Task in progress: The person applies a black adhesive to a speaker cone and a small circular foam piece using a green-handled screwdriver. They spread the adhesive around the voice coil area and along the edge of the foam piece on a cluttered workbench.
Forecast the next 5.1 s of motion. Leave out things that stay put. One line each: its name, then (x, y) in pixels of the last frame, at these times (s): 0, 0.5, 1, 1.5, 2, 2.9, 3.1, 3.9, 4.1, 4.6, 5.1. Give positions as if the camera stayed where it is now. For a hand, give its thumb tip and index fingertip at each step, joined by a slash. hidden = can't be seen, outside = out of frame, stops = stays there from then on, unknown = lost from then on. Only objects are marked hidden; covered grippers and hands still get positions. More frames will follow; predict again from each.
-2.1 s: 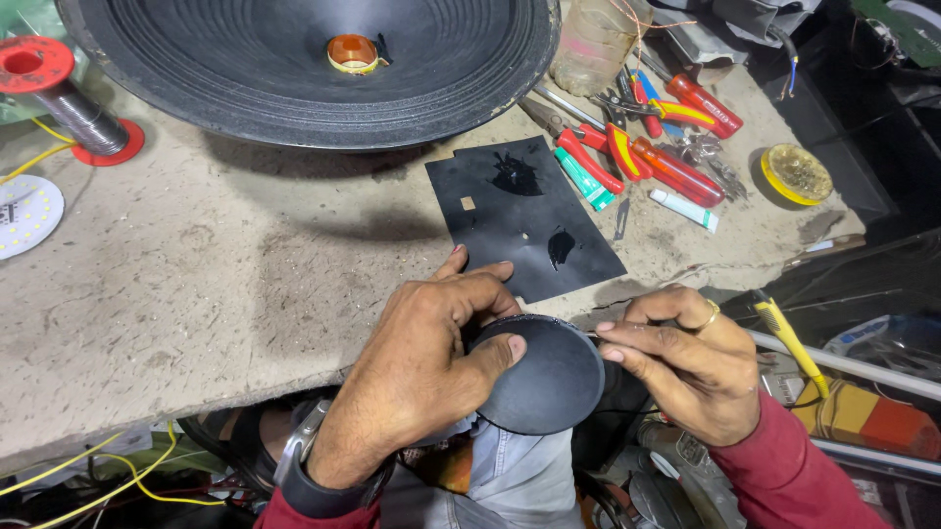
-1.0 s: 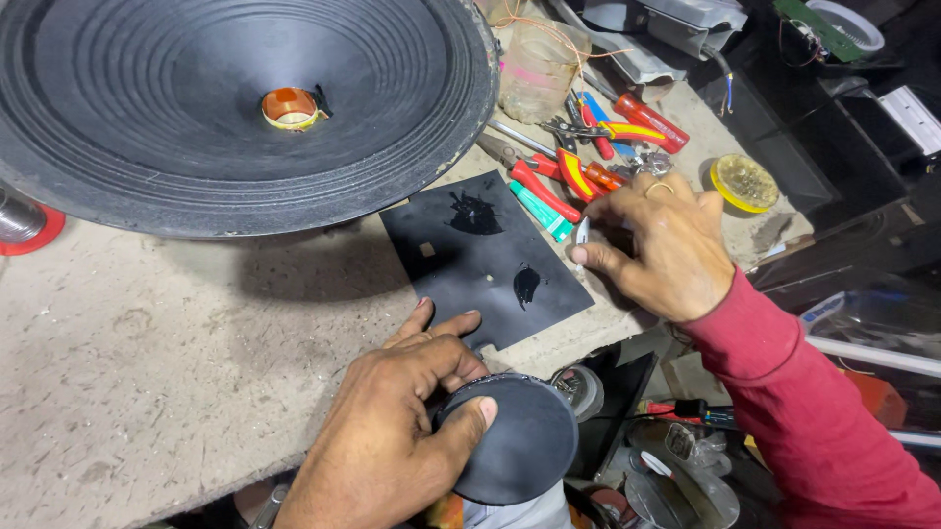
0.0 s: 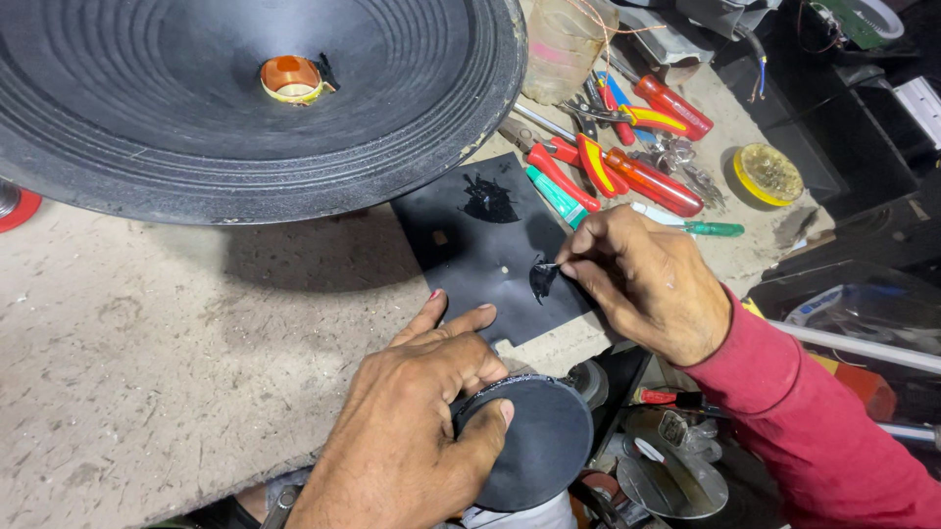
round black speaker dust cap: (523, 441) (521, 443) (521, 448) (512, 445) (515, 446) (513, 454) (513, 450) (510, 452) (509, 450) (506, 436) (504, 432)
small flat metal blade: (550, 266) (547, 280) (546, 296) (587, 354) (567, 376) (577, 400) (599, 406) (576, 401) (584, 411) (628, 405) (572, 403)
left hand: (495, 406)/(495, 391) (494, 409)/(491, 392) (496, 413)/(492, 393) (488, 413)/(484, 391) (490, 411)/(486, 387) (487, 410)/(490, 392) (487, 409)/(488, 389) (485, 410)/(485, 396) (483, 408)/(485, 392) (485, 396)/(484, 381) (487, 392)/(485, 374)
right hand: (573, 268)/(587, 245) (573, 276)/(594, 252) (566, 293)/(593, 273) (626, 356)/(664, 318) (592, 386)/(604, 359) (581, 409)/(611, 407) (610, 396)/(637, 394) (613, 401)/(588, 388) (620, 410)/(596, 397) (639, 402)/(639, 388) (589, 400)/(592, 389)

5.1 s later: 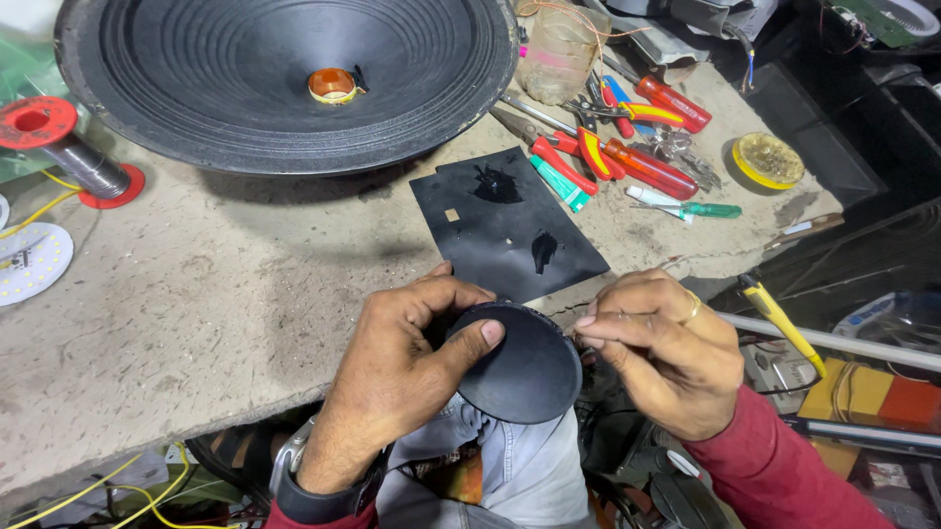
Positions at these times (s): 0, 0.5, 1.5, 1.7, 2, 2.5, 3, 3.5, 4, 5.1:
small flat metal blade: (573, 335) (596, 251) (555, 250) (565, 241) (561, 238) (560, 242) (577, 279) (597, 306) (594, 307) (581, 301)
left hand: (498, 326)/(497, 314) (501, 343)/(499, 327) (497, 339)/(498, 325) (497, 343)/(497, 329) (498, 343)/(498, 329) (498, 347)/(498, 332) (494, 346)/(491, 329) (497, 326)/(490, 306) stops
right hand: (590, 337)/(589, 319) (624, 276)/(613, 251) (575, 251)/(564, 241) (585, 237)/(576, 228) (588, 242)/(574, 231) (581, 246)/(569, 236) (595, 274)/(577, 271) (635, 304)/(622, 277) (613, 312)/(635, 296) (608, 295)/(601, 280)

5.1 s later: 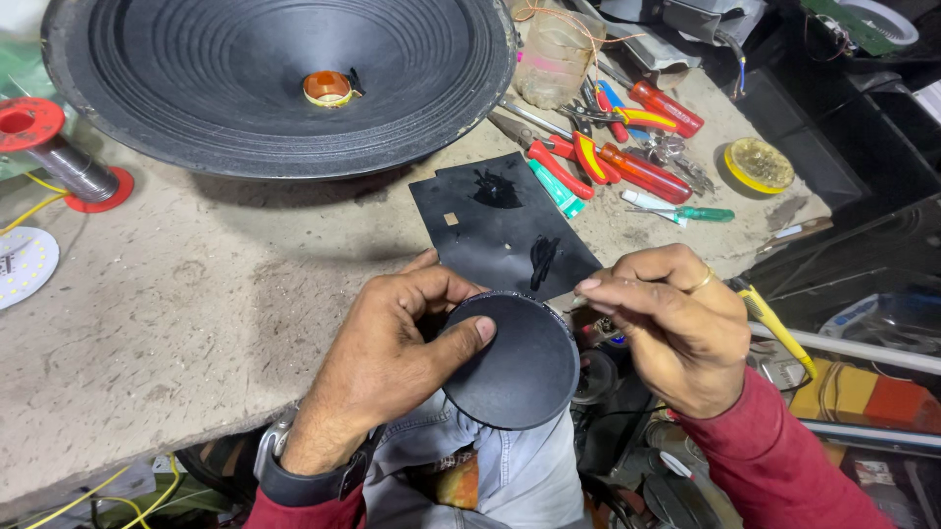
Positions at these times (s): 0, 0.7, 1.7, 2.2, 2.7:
round black speaker dust cap: (509, 360) (510, 351) (505, 292) stops
small flat metal blade: (578, 304) (584, 329) (550, 379) (554, 365) (589, 346)
left hand: (491, 327)/(492, 312) (485, 320)/(481, 313) (466, 274)/(466, 268) stops
right hand: (605, 298)/(598, 282) (623, 344)/(601, 322) (567, 383)/(580, 373) (571, 377)/(575, 354) (600, 357)/(599, 338)

